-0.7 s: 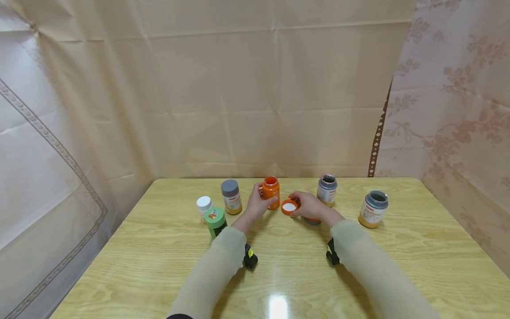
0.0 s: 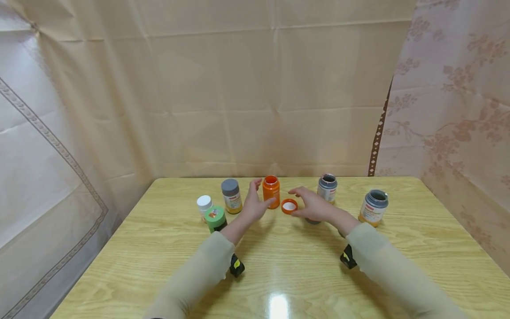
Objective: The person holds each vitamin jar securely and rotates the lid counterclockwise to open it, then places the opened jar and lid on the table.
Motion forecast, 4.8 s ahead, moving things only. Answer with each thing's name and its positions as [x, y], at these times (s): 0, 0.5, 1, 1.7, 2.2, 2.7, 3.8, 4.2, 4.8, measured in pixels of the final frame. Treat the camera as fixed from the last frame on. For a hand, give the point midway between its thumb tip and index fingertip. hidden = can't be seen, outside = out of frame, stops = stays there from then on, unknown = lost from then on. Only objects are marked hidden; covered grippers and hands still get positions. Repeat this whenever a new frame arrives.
green jar: [218, 226] [218, 226] [218, 226] [218, 226] [218, 226] [220, 230] [221, 225] [233, 221] [246, 223]
green lid: [214, 214] [214, 214] [214, 214] [214, 214] [214, 214] [214, 214] [230, 210] [245, 212] [264, 216]
left hand: [269, 188] [264, 196] [241, 200] [218, 208] [215, 216] [217, 219] [228, 218] [240, 219] [253, 223]
right hand: [291, 203] [294, 206] [298, 206] [305, 215] [313, 225] [323, 230] [293, 217] [278, 213] [266, 217]

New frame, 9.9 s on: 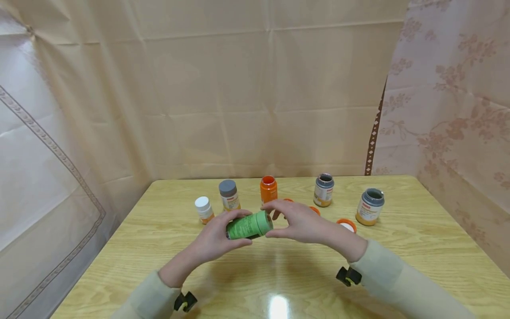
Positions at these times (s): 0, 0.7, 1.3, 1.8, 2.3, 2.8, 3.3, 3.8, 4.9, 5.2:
green jar: [243, 227] [245, 228] [245, 228] [245, 227] [246, 228] [245, 228] [245, 228] [245, 227] [242, 220] [241, 216]
green lid: [265, 222] [266, 222] [266, 222] [267, 222] [268, 222] [268, 221] [269, 222] [273, 220] [283, 213] [281, 211]
left hand: [253, 228] [253, 227] [255, 227] [254, 227] [255, 228] [255, 228] [253, 228] [251, 227] [246, 221] [245, 216]
right hand: [264, 223] [262, 214] [264, 221] [265, 224] [264, 217] [264, 223] [266, 223] [270, 221] [280, 214] [280, 212]

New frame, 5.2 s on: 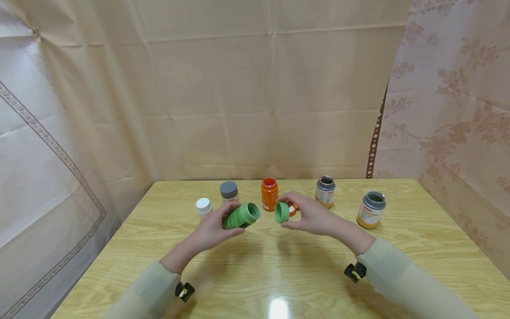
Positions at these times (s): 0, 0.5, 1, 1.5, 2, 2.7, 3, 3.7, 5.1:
green jar: [241, 217] [240, 211] [253, 207] [262, 208] [264, 210] [265, 212] [265, 213] [263, 209] [263, 209]
green lid: [282, 213] [282, 210] [284, 214] [287, 217] [284, 223] stops
left hand: [245, 218] [246, 211] [256, 206] [263, 206] [265, 208] [265, 208] [265, 209] [257, 207] [230, 191]
right hand: [280, 214] [280, 211] [284, 214] [286, 218] [284, 224] [287, 226] [288, 226] [288, 220] [314, 223]

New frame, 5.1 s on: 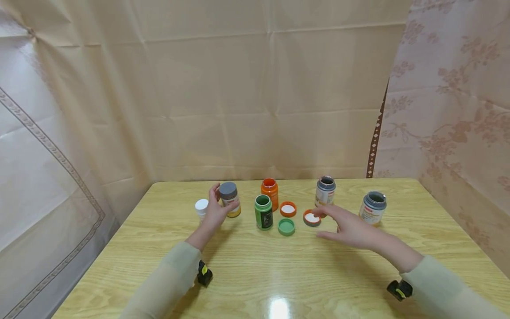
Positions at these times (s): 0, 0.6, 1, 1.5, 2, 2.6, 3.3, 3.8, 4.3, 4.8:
grey jar with white and yellow label: [231, 205] [231, 205] [231, 206] [230, 205] [229, 208] [241, 216] [251, 226] [255, 229] stops
grey lid: [228, 190] [228, 190] [228, 191] [226, 190] [233, 189] [253, 206] [269, 221] [273, 222] stops
left hand: [229, 192] [230, 196] [230, 197] [230, 197] [233, 198] [249, 214] [260, 227] [264, 230] stops
right hand: [315, 224] [331, 231] [328, 227] [316, 212] [302, 203] [282, 206] [274, 217] [273, 223] stops

